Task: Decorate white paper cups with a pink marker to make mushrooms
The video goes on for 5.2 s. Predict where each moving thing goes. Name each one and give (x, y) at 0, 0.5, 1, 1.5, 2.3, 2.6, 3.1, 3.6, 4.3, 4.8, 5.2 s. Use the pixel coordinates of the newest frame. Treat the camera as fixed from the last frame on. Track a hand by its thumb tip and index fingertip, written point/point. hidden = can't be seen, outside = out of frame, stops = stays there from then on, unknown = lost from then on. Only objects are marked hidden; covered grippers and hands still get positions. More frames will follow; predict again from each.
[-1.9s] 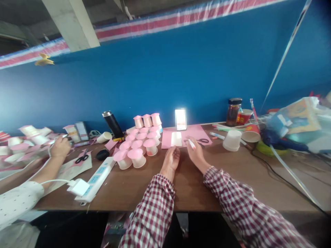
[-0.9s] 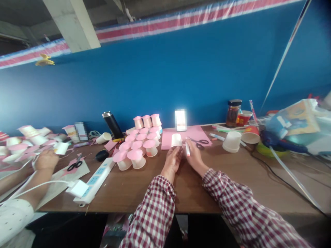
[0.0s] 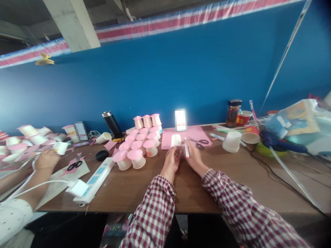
pink marker with white barrel: (187, 150) (187, 150) (187, 150) (187, 150) (190, 144) (192, 145) stops

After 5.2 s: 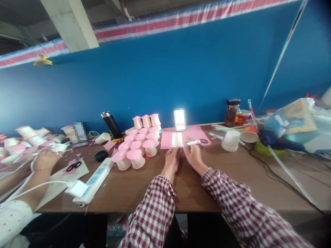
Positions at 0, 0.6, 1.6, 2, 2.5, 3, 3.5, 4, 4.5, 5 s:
right hand: (185, 143)/(183, 145) (186, 142)/(184, 144) (186, 142)/(185, 144) (187, 142)/(185, 144) (186, 142)/(186, 146) (186, 143)/(186, 146) (187, 142)/(186, 144) (187, 142)/(186, 144) (190, 139)/(188, 137) (185, 141)/(187, 139)

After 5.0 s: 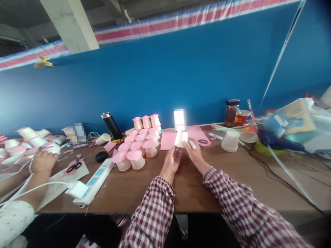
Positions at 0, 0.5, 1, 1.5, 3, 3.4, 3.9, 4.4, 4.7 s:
pink marker with white barrel: (192, 144) (192, 145) (196, 142) (199, 139) (194, 143) stops
right hand: (185, 141)/(186, 139) (185, 142)/(188, 138) (192, 139)/(189, 138) (191, 139)/(188, 143) (188, 141)/(185, 139) (187, 142)/(185, 140) stops

